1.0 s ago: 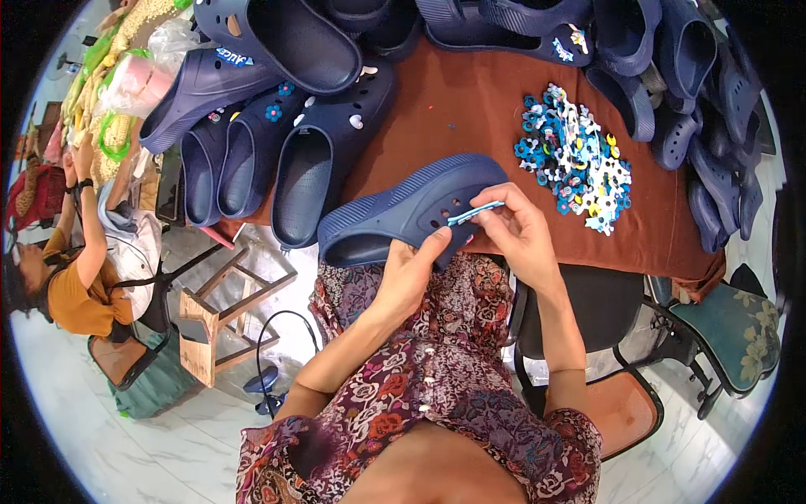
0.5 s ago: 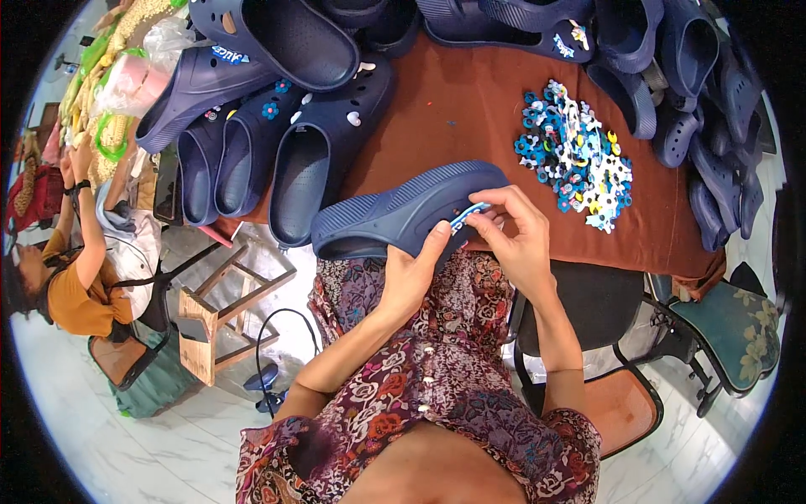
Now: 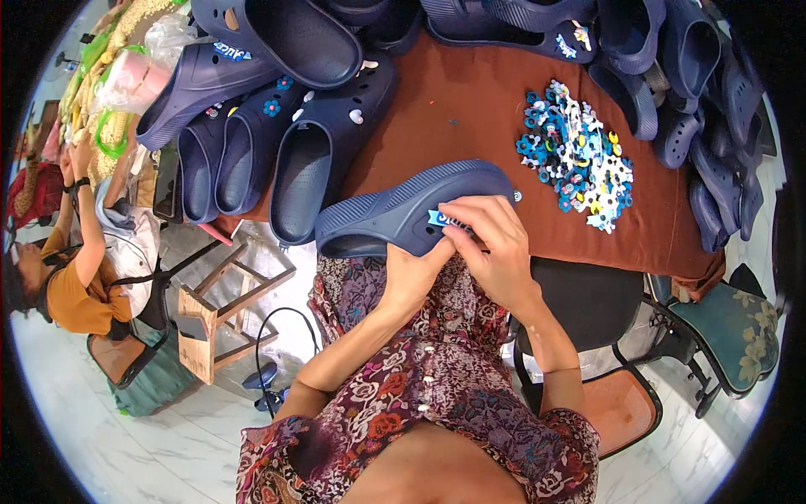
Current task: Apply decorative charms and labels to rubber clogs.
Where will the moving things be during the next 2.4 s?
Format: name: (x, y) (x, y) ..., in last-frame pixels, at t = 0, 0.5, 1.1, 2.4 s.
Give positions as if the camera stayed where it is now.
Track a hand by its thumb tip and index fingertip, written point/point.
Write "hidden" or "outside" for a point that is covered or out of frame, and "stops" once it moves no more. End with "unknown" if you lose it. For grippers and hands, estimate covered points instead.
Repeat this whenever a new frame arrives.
navy blue rubber clog: (412, 209) (415, 217) (415, 226) (431, 212)
blue and white ALICE label charm: (448, 220) (451, 225) (453, 239) (445, 196)
left hand: (454, 234)/(442, 207) (450, 228)/(444, 213) (453, 245)/(446, 224) (412, 198)/(434, 199)
right hand: (453, 228)/(451, 208) (465, 237)/(474, 226) (469, 237)/(479, 231) (530, 205)/(531, 194)

